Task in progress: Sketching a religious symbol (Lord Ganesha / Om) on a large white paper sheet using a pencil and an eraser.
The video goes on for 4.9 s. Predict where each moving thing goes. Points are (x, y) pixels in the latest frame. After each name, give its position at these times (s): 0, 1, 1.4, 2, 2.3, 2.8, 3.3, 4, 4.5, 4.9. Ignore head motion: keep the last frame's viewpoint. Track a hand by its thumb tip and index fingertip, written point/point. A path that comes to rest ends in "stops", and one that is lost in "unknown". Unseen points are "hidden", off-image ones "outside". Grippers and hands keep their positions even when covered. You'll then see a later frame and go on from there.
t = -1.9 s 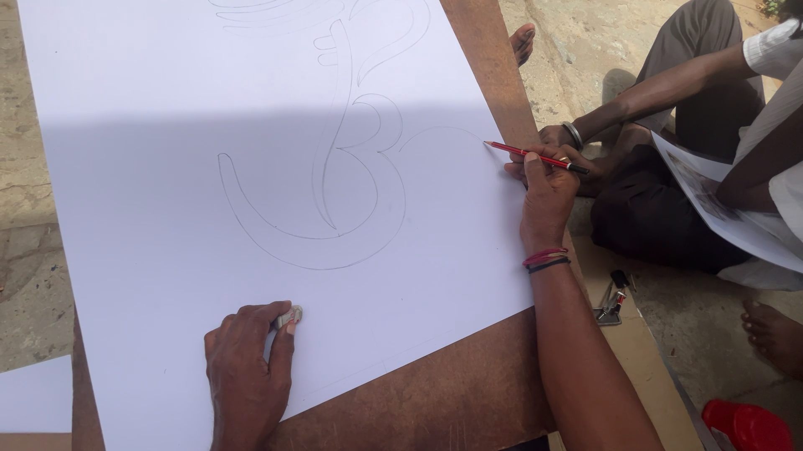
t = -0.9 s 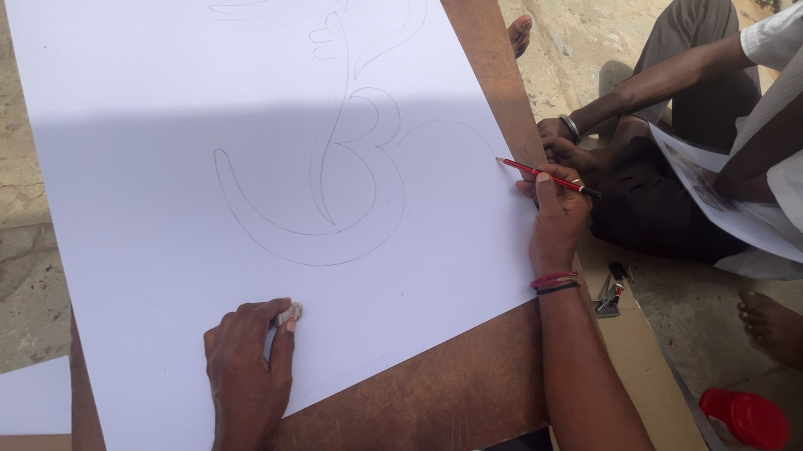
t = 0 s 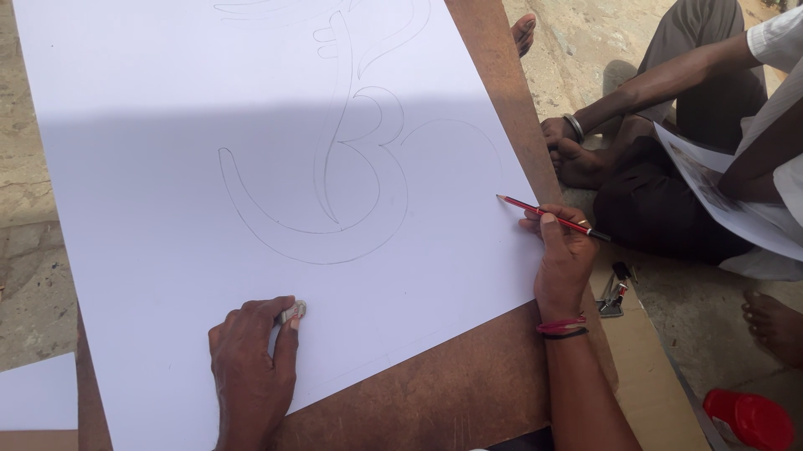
red and black pencil: (553, 217) (550, 223) (513, 250) (469, 283) (474, 291) (555, 198) (548, 192) (540, 226) (509, 252) (467, 272)
right hand: (548, 215)/(544, 209) (544, 220)/(541, 215) (505, 250)/(501, 241) (464, 285)/(454, 274) (466, 291)/(458, 286) (549, 194)/(547, 189) (544, 188)/(539, 184) (533, 223)/(529, 218) (499, 252)/(494, 245) (457, 272)/(451, 264)

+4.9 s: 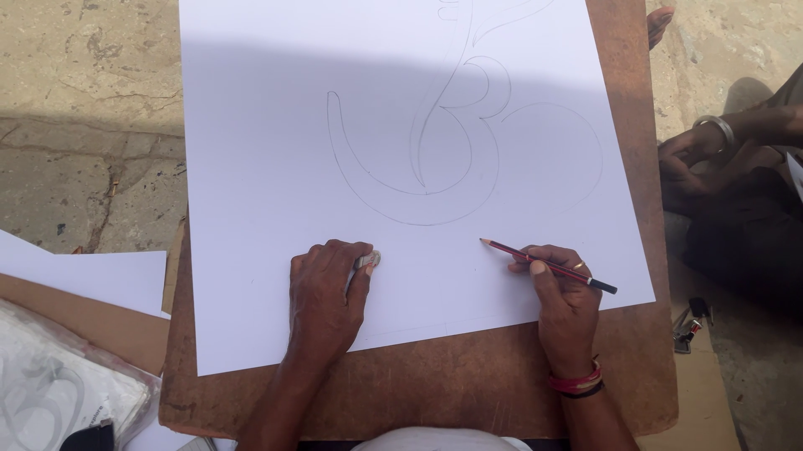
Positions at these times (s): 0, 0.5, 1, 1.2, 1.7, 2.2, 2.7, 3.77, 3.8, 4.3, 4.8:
red and black pencil: (548, 266) (518, 289) (530, 316) (543, 325) (585, 327) (575, 331) (540, 322) (516, 287) (516, 285) (517, 279) (523, 276)
right hand: (537, 262)/(532, 253) (507, 290)/(500, 278) (520, 319)/(510, 306) (532, 328)/(522, 316) (572, 327)/(564, 314) (564, 331)/(554, 318) (529, 326)/(520, 313) (506, 288)/(498, 276) (506, 287)/(498, 275) (507, 280)/(500, 268) (512, 274)/(507, 263)

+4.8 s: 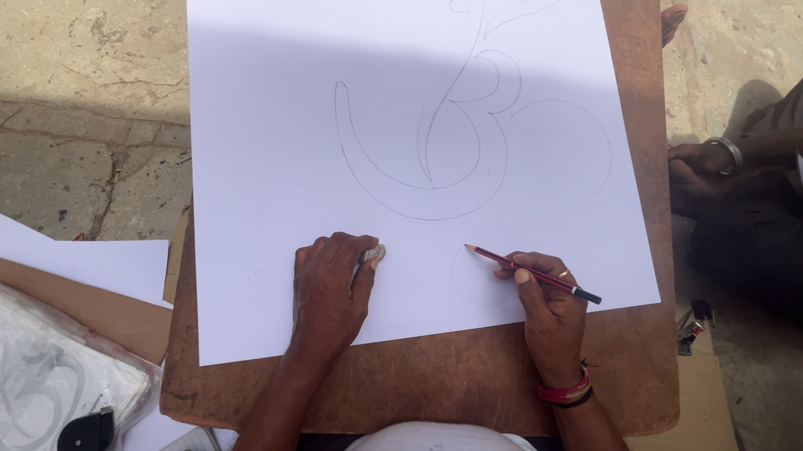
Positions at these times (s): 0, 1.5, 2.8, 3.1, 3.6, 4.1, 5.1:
red and black pencil: (533, 273) (660, 260) (583, 160) (567, 158) (567, 159) (566, 160) (602, 159)
small grey-white eraser: (374, 253) (373, 265) (371, 281) stops
left hand: (371, 260)/(372, 244) (369, 273)/(371, 257) (367, 289)/(369, 271) stops
right hand: (522, 271)/(517, 260) (622, 257)/(647, 245) (581, 156)/(570, 151) (559, 155)/(554, 152) (557, 159)/(554, 154) (557, 159)/(553, 155) (593, 154)/(591, 151)

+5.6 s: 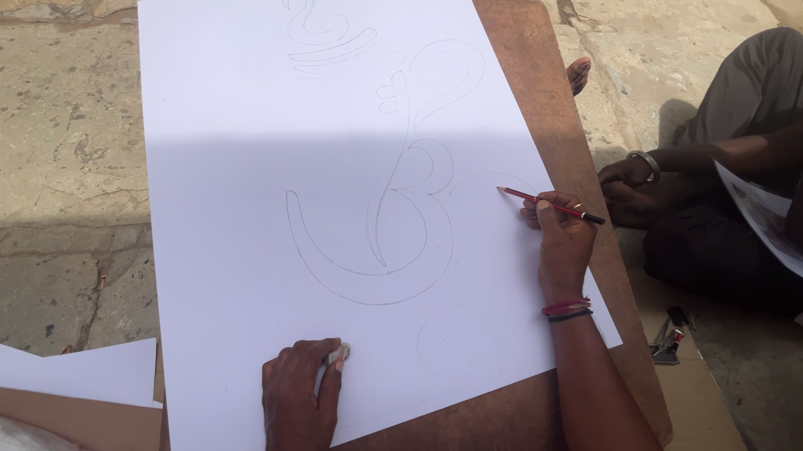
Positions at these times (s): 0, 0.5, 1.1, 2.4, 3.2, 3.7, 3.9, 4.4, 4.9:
red and black pencil: (550, 204) (566, 216) (576, 231) (586, 266) (566, 282) (542, 290) (532, 295) (510, 303) (489, 318)
right hand: (541, 203)/(540, 197) (557, 213)/(558, 208) (567, 228)/(567, 222) (577, 263)/(575, 256) (556, 281)/(553, 273) (534, 289)/(530, 281) (525, 295)/(521, 286) (502, 303)/(498, 294) (480, 319)/(474, 310)

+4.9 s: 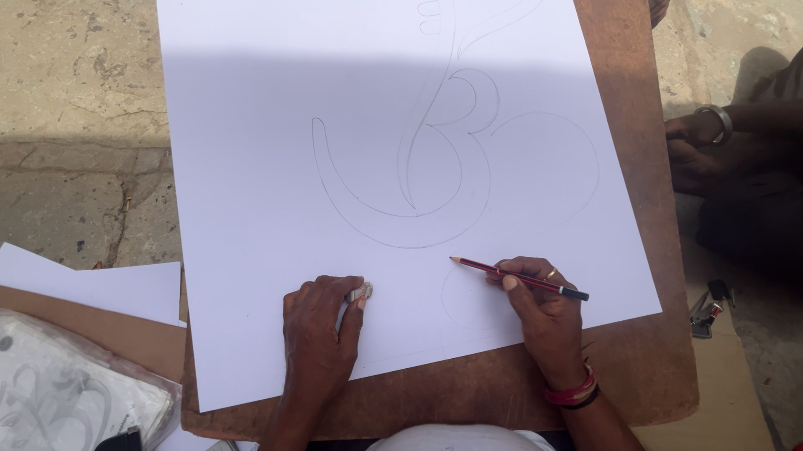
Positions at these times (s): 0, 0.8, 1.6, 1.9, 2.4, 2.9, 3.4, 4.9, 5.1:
red and black pencil: (519, 277) (510, 293) (523, 319) (535, 329) (614, 310) (627, 293) (633, 263) (613, 247) (610, 246)
small grey-white eraser: (360, 293) (361, 289) (364, 287) (364, 287) (361, 289) (363, 288) (358, 288) (465, 264) (491, 249)
left hand: (358, 299)/(360, 283) (360, 296)/(359, 280) (362, 295)/(363, 279) (362, 296)/(362, 280) (360, 298)/(360, 281) (359, 298)/(360, 280) (355, 297)/(354, 279) (456, 264)/(462, 257) (480, 246)/(489, 243)
right hand: (509, 277)/(504, 266) (501, 295)/(493, 285) (514, 322)/(504, 312) (527, 334)/(517, 324) (577, 323)/(593, 289) (587, 315)/(601, 284) (607, 262)/(603, 238) (542, 266)/(608, 228) (539, 267)/(603, 229)

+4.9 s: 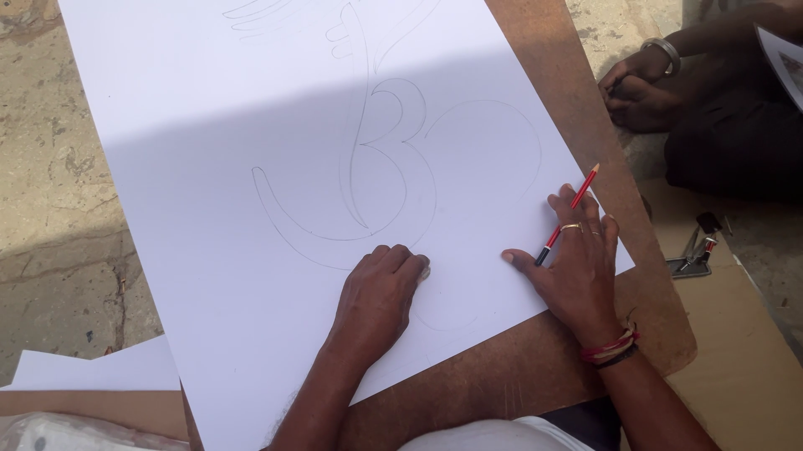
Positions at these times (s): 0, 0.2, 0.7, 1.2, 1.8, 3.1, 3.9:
small grey-white eraser: (424, 272) (446, 250) (511, 201) (518, 202) (522, 195) (533, 180) (464, 244)
left hand: (414, 275)/(420, 266) (435, 251)/(443, 245) (504, 199)/(505, 201) (506, 198)/(507, 199) (509, 189)/(514, 192) (526, 174)/(528, 176) (454, 241)/(453, 248)
right hand: (505, 251)/(558, 195) (503, 253)/(555, 198) (504, 256)/(553, 201) (505, 258)/(553, 204) (504, 258)/(552, 204) (501, 261)/(549, 207) (499, 262)/(547, 210)

